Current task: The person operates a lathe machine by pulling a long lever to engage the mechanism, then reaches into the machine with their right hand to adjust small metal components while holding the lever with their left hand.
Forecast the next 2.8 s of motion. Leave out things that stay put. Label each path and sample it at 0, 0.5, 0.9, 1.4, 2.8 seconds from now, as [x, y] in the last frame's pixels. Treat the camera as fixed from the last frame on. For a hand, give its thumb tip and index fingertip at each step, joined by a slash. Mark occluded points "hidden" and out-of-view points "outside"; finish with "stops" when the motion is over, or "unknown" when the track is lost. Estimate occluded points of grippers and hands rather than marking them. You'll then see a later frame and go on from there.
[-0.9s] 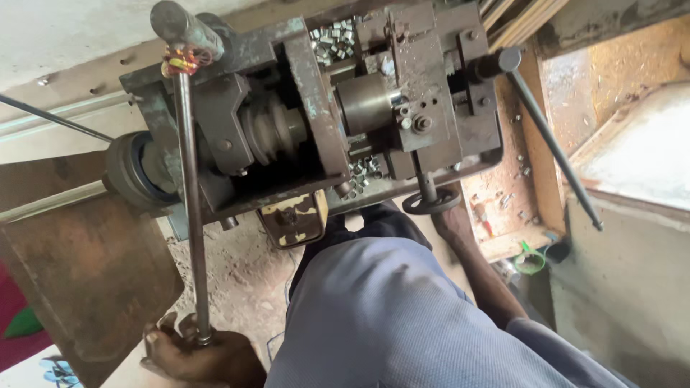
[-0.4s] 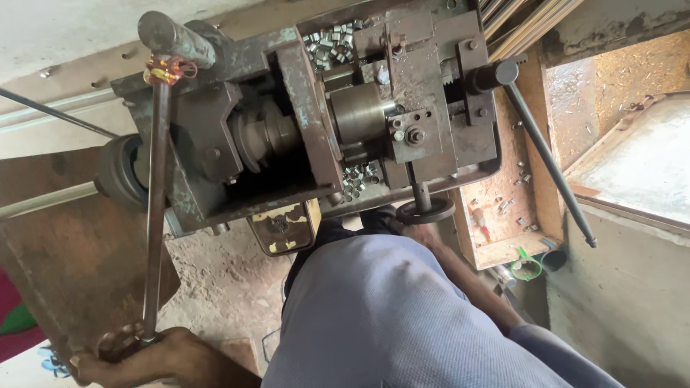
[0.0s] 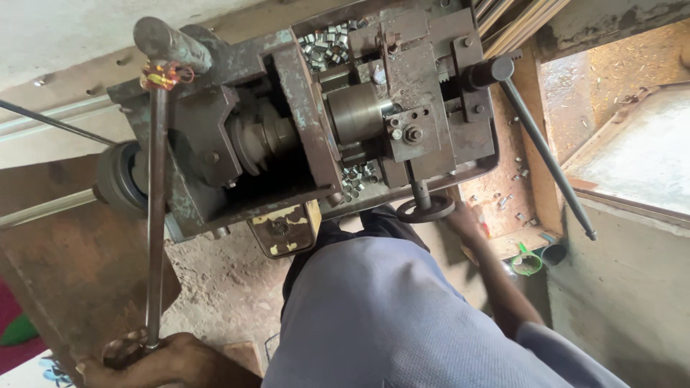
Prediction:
left hand: [105, 373]/[101, 352] [122, 363]/[103, 347] [94, 367]/[95, 352] [86, 368]/[96, 350] [84, 371]/[106, 353]
right hand: [439, 207]/[440, 203] [470, 194]/[447, 204] [472, 188]/[472, 201] [468, 196]/[447, 224] [426, 211]/[423, 204]

